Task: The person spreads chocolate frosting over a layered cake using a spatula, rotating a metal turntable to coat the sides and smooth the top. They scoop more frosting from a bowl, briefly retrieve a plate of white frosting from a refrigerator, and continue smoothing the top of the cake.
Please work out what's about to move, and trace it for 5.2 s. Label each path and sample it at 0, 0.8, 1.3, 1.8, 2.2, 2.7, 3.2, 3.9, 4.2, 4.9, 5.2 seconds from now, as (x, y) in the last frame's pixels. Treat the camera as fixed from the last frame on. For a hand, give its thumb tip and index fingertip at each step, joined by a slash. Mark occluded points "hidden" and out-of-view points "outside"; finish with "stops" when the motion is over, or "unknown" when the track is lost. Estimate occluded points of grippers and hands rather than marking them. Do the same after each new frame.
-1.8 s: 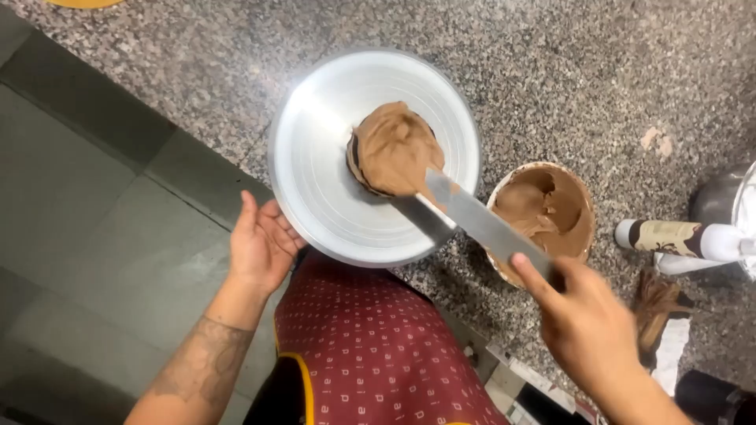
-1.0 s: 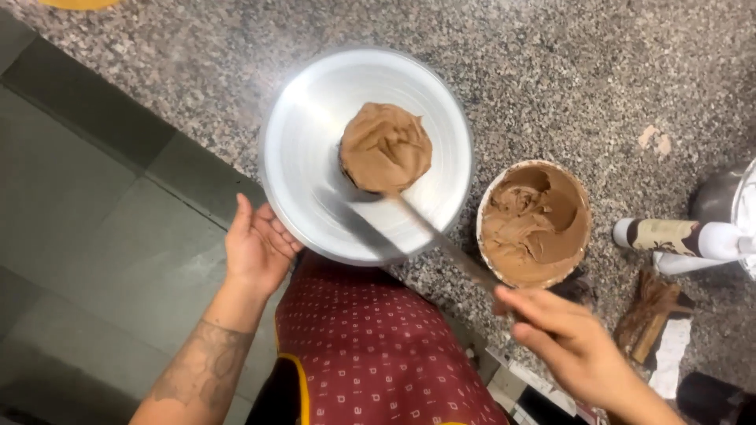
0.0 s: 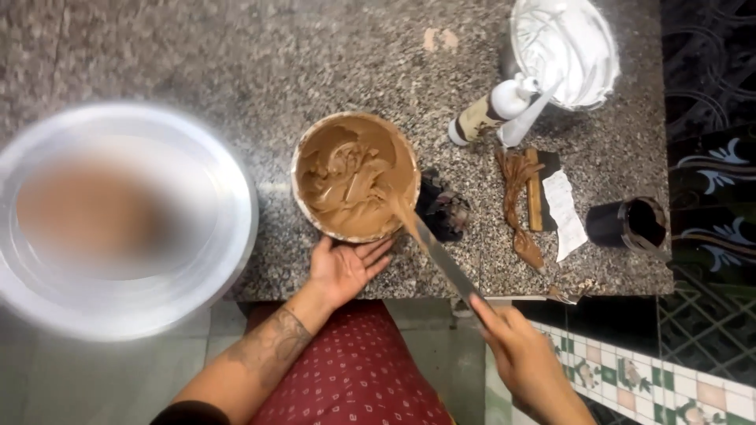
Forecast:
long metal icing spatula: (449, 269) (383, 189) (522, 246) (456, 206) (418, 267) (482, 194) (201, 235) (267, 189) (306, 184) (274, 223) (240, 247)
round metal cake turntable: (118, 221) (118, 221) (118, 221) (118, 221) (118, 221) (118, 221) outside (65, 208) (97, 216) (129, 199) (129, 199)
small layered chocolate cake: (94, 215) (94, 215) (94, 215) (94, 215) (94, 215) (94, 215) outside (29, 198) (62, 208) (107, 188) (107, 188)
bowl of chocolate frosting: (356, 177) (345, 141) (329, 98) stops
crumpled dark cloth: (444, 209) (444, 209) (444, 209) (447, 236) (366, 156) (411, 204) stops
left hand: (330, 225)/(376, 226) (324, 195)/(359, 189) (430, 198)/(406, 166) (463, 234)/(454, 214) (396, 157)/(371, 143) (231, 288)/(229, 261) outside/(33, 280) outside/(17, 267) outside (183, 364)/(206, 318) (262, 340)/(282, 274)
right hand: (481, 332)/(466, 291) (423, 248)/(409, 221) (495, 288)/(504, 269) (458, 281)/(457, 274) (451, 325)/(448, 310) (456, 260)/(455, 232) (263, 285)/(218, 247) (283, 264)/(274, 209) (315, 243)/(304, 226) (304, 286)/(292, 236) (290, 327)/(270, 265)

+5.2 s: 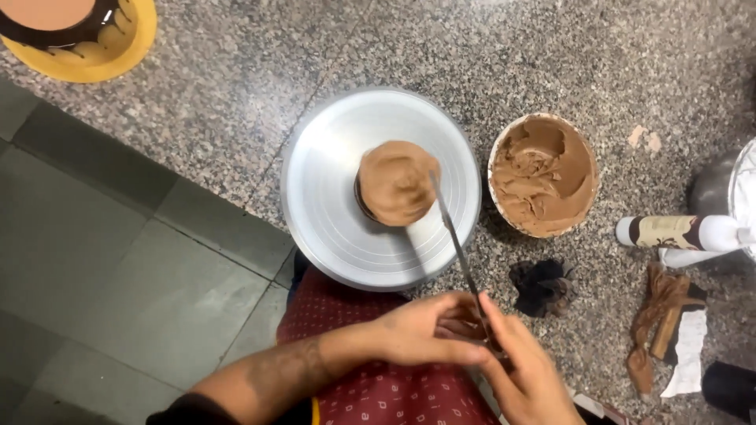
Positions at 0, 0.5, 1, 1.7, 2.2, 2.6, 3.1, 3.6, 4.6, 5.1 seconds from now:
long metal icing spatula: (465, 269) (455, 270) (457, 272) (450, 282) (558, 303) (715, 252) (636, 276) (692, 264) (626, 270) (692, 238)
bowl of chocolate frosting: (543, 175) (543, 175) (543, 175) (543, 175) (543, 175) (562, 175) (557, 174) (563, 175) (562, 170) (568, 172)
left hand: (470, 355)/(482, 305) (483, 334)/(487, 321) (482, 329)/(488, 314) (480, 339)/(484, 307) (501, 318)/(502, 303) (514, 221)/(537, 232) (514, 210)/(546, 225) (518, 204)/(550, 219) (513, 199)/(547, 214) (513, 201)/(547, 213)
right hand: (480, 353)/(486, 297) (470, 352)/(474, 297) (472, 347)/(474, 293) (484, 344)/(482, 293) (560, 354)/(573, 330) (749, 287)/(723, 247) (652, 303)/(639, 269) (719, 277)/(679, 241) (667, 304)/(650, 289) (697, 261)/(673, 235)

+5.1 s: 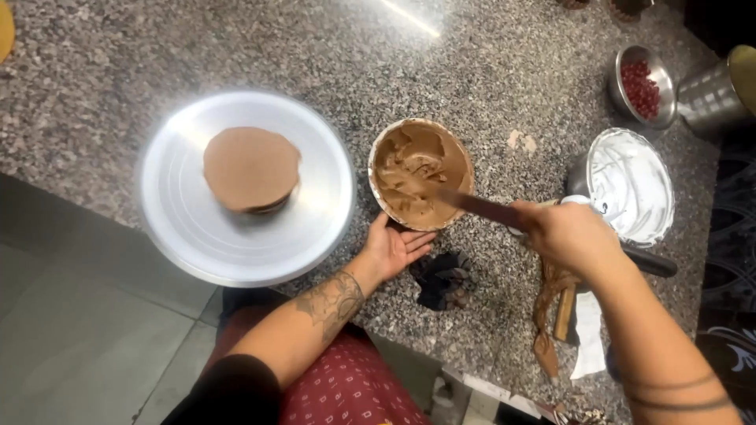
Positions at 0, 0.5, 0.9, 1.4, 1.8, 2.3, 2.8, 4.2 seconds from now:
long metal icing spatula: (514, 217) (486, 255) (512, 238) (476, 248) (499, 163) (379, 181) (352, 197) (429, 30)
round metal cake turntable: (246, 189) (246, 189) (246, 189) (246, 189) (270, 198) (273, 196) (238, 199) (252, 190)
small layered chocolate cake: (250, 170) (250, 170) (250, 170) (250, 170) (271, 187) (276, 206) (236, 211) (260, 189)
bowl of chocolate frosting: (421, 175) (422, 173) (425, 176) (417, 191) (417, 191) (417, 191) (417, 191) hidden
left hand: (386, 208)/(420, 218) (391, 204)/(423, 217) (389, 203)/(423, 216) (385, 249)/(396, 253) (234, 279)/(246, 267) (228, 267)/(245, 256) (205, 279)/(221, 257) (203, 265)/(219, 253)
right hand: (519, 236)/(502, 218) (525, 287)/(506, 265) (550, 241)/(518, 225) (503, 258)/(487, 244) (578, 231)/(552, 196) (442, 229)/(441, 196) (378, 227)/(395, 205) (442, 83)/(453, 75)

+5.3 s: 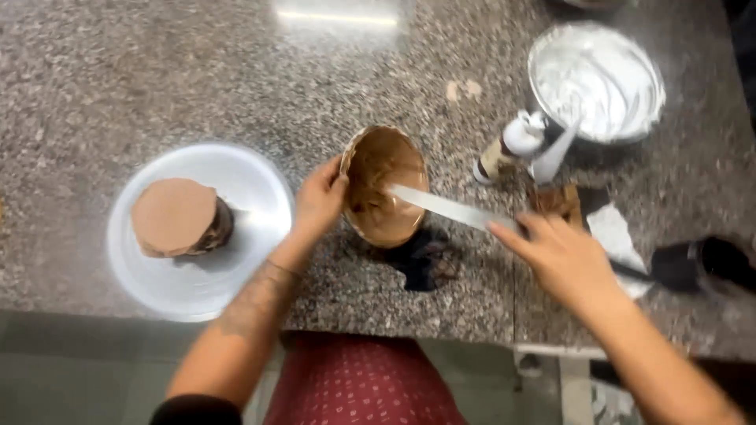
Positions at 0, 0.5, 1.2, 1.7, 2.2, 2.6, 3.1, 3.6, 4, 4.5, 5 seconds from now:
long metal icing spatula: (490, 222) (468, 210) (468, 230) (484, 253) (452, 230) (466, 238) (496, 187) (449, 216) (454, 206) (368, 223) (218, 253)
round metal cake turntable: (201, 231) (201, 231) (201, 231) (201, 231) (201, 231) (201, 231) (201, 231) (201, 231) (201, 231) (211, 250) (218, 260)
small layered chocolate cake: (181, 218) (181, 218) (181, 218) (181, 218) (181, 218) (181, 218) (181, 218) (181, 218) (181, 218) (201, 235) (216, 258)
bowl of chocolate frosting: (384, 187) (392, 201) (397, 175) (411, 172) (397, 166) (386, 157) (388, 152) (384, 154) (373, 161) (367, 193) (367, 193)
left hand: (345, 176)/(348, 154) (343, 206)/(340, 180) (367, 214)/(360, 214) (372, 210)/(363, 206) (362, 206)/(354, 202) (356, 200)/(348, 196) (352, 193)/(343, 190) (351, 197)/(342, 191) (365, 210)/(366, 205) (186, 340)/(199, 316) (170, 339)/(181, 325)
right hand: (533, 243)/(490, 218) (498, 234)/(471, 202) (495, 251)/(463, 226) (534, 260)/(501, 236) (479, 267)/(464, 239) (491, 268)/(477, 240) (530, 220)/(504, 189) (479, 224)/(463, 207) (486, 224)/(467, 205) unknown

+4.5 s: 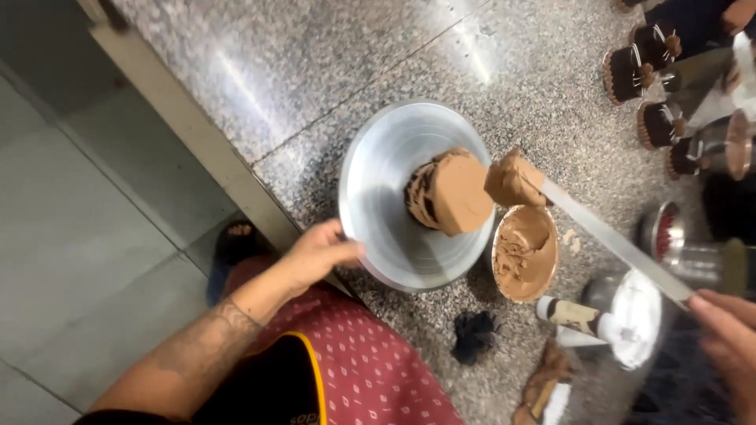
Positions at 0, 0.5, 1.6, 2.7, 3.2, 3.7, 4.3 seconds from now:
long metal icing spatula: (551, 316) (558, 270) (523, 249) (540, 304) (546, 241) (509, 309) (478, 364)
round metal cake turntable: (417, 196) (430, 215) (419, 209) (426, 213) (427, 206) (408, 212) (401, 184)
small layered chocolate cake: (450, 192) (460, 227) (441, 226) (449, 234) (452, 223) (441, 222) (432, 182)
left hand: (357, 239)/(364, 227) (359, 230)/(365, 226) (353, 241)/(359, 227) (359, 260)/(369, 250) (364, 275)/(377, 254) (325, 257)/(341, 236) (376, 321)/(378, 320)

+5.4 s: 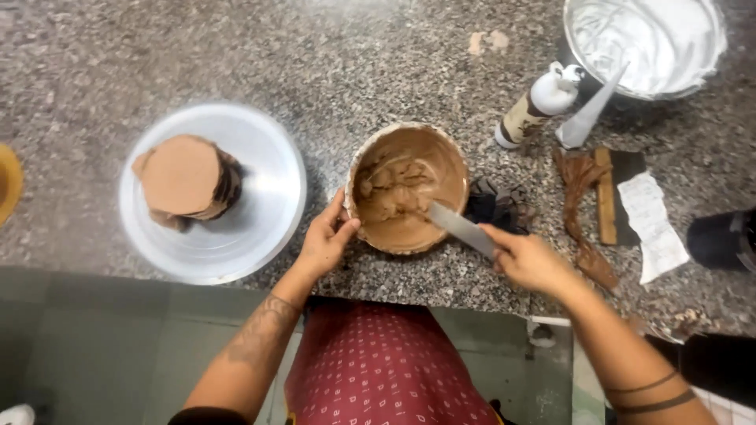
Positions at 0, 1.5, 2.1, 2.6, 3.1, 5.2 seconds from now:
long metal icing spatula: (478, 240) (418, 263) (464, 259) (424, 261) (438, 197) hidden
round metal cake turntable: (211, 192) (211, 192) (211, 192) (211, 192) (211, 192) (198, 217)
small layered chocolate cake: (187, 181) (187, 181) (187, 181) (187, 181) (187, 181) (214, 218)
bowl of chocolate frosting: (408, 188) (394, 175) (392, 184) (388, 172) stops
left hand: (356, 226)/(342, 190) (348, 221)/(344, 213) (341, 217)/(336, 210) (347, 214)/(342, 206) (351, 260)/(354, 238) (170, 310)/(181, 288)
right hand: (500, 251)/(481, 222) (451, 285)/(436, 258) (495, 292)/(474, 263) (445, 276)/(438, 252) (469, 232)/(454, 201) unknown

